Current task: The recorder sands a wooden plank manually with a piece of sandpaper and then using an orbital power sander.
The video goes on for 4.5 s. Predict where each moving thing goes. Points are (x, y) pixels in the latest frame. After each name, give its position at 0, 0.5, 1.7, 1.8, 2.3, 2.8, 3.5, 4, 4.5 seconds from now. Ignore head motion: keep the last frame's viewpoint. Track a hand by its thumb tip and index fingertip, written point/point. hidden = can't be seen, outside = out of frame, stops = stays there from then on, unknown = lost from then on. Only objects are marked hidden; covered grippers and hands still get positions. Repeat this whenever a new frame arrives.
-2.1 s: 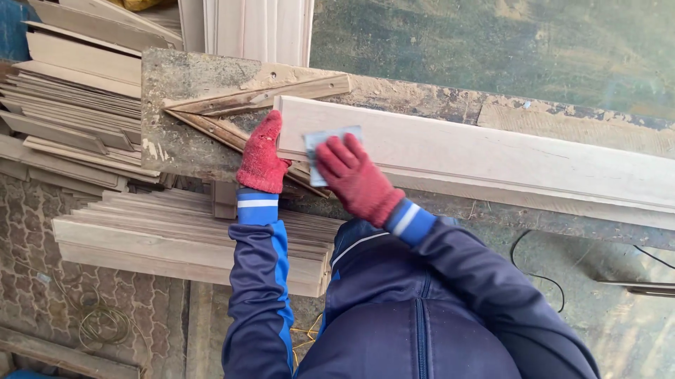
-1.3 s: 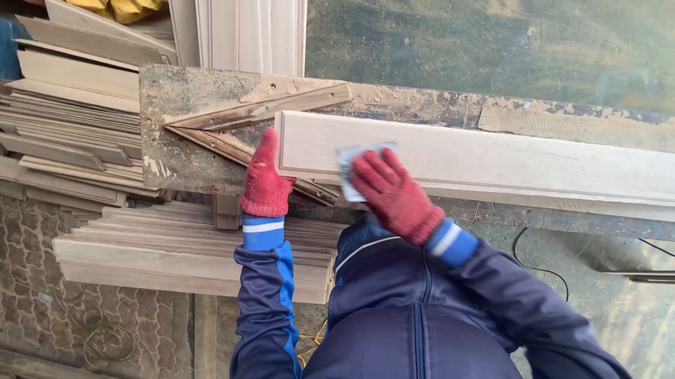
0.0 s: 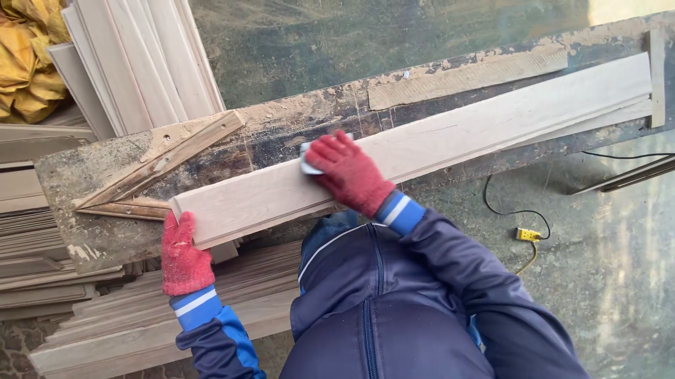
long pale wooden plank: (422, 147) (440, 144) (430, 140) (422, 143) (426, 139) (423, 144) (446, 143) (460, 138) (429, 145)
gray piece of sandpaper: (320, 157) (415, 156) (490, 138) (451, 148) (551, 100) (460, 108) (412, 140) (433, 131) (623, 75)
left hand: (199, 227)/(186, 208) (203, 209)/(195, 208) (332, 144)/(316, 120) (333, 143)/(316, 121) (333, 142)/(316, 121) (365, 167)/(336, 141) (381, 174)/(345, 165) (379, 173)/(344, 159) (374, 160)/(352, 133)
right hand: (321, 174)/(313, 150) (406, 185)/(397, 164) (483, 166)/(467, 143) (450, 172)/(435, 155) (525, 126)/(525, 107) (451, 135)/(442, 118) (411, 165)/(402, 144) (431, 160)/(423, 136) (654, 84)/(634, 73)

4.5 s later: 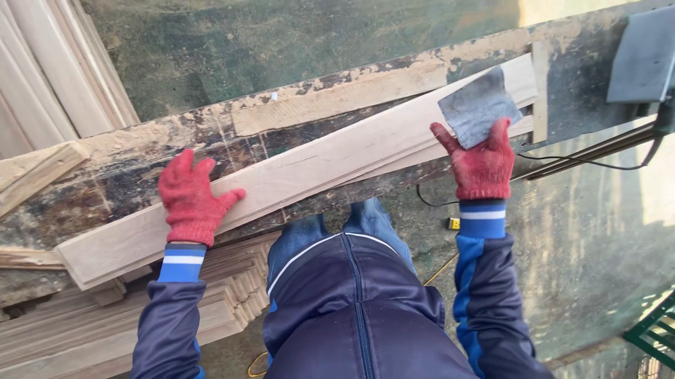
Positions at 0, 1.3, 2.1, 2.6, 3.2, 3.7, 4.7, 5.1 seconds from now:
long pale wooden plank: (311, 168) (313, 168) (286, 172) (296, 171) (299, 171) (299, 168) (310, 165) (300, 170)
gray piece of sandpaper: (479, 106) (467, 108) (469, 103) (498, 111) (428, 124) (485, 86) (519, 101) (461, 133)
left hand: (244, 192)/(216, 164) (305, 255)/(290, 257) (291, 139)/(263, 124) (293, 139)/(266, 123) (292, 138)/(265, 123) (293, 138)/(266, 123) (294, 141)/(273, 122) (290, 143)/(269, 123)
right hand: (502, 119)/(490, 104) (480, 121)/(482, 106) (439, 130)/(440, 112) (468, 135)/(470, 117) (414, 146)/(410, 131) (452, 102)/(461, 86) (492, 120)/(498, 102) (456, 160)/(441, 138)

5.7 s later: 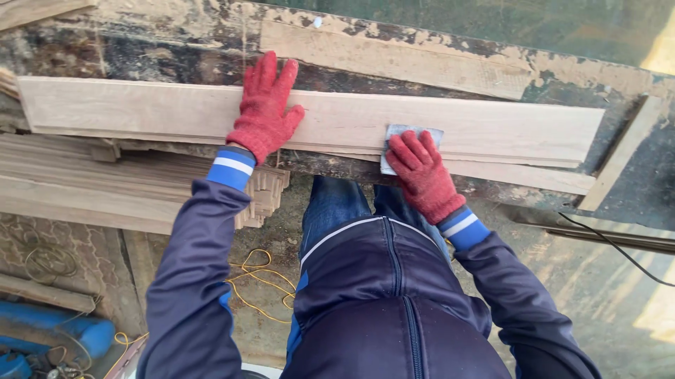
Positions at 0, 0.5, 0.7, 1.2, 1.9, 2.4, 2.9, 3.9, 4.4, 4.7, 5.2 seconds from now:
long pale wooden plank: (311, 120) (291, 117) (280, 117) (258, 112) (312, 117) (330, 119) (328, 119) (330, 123) (323, 116) (341, 114) (326, 125)
gray piece of sandpaper: (410, 147) (304, 138) (253, 135) (297, 134) (464, 151) (569, 158) (587, 158) outside (670, 166) stops
left hand: (294, 101)/(284, 58) (218, 99)/(192, 62) (216, 97)/(194, 63) (212, 97)/(192, 62) (384, 103)/(372, 68) (414, 108)/(403, 73) (412, 108)/(397, 76) (388, 158)/(388, 97) (379, 125)/(384, 108) (369, 126)/(340, 133) (285, 160)/(227, 161)
right hand: (397, 177)/(386, 152) (292, 164)/(271, 141) (242, 159)/(222, 137) (285, 161)/(265, 141) (455, 178)/(443, 153) (554, 183)/(549, 161) (574, 179)/(569, 165) (653, 163)/outside (575, 143)/(615, 116) (592, 147)/(612, 130) (585, 177)/(606, 164)

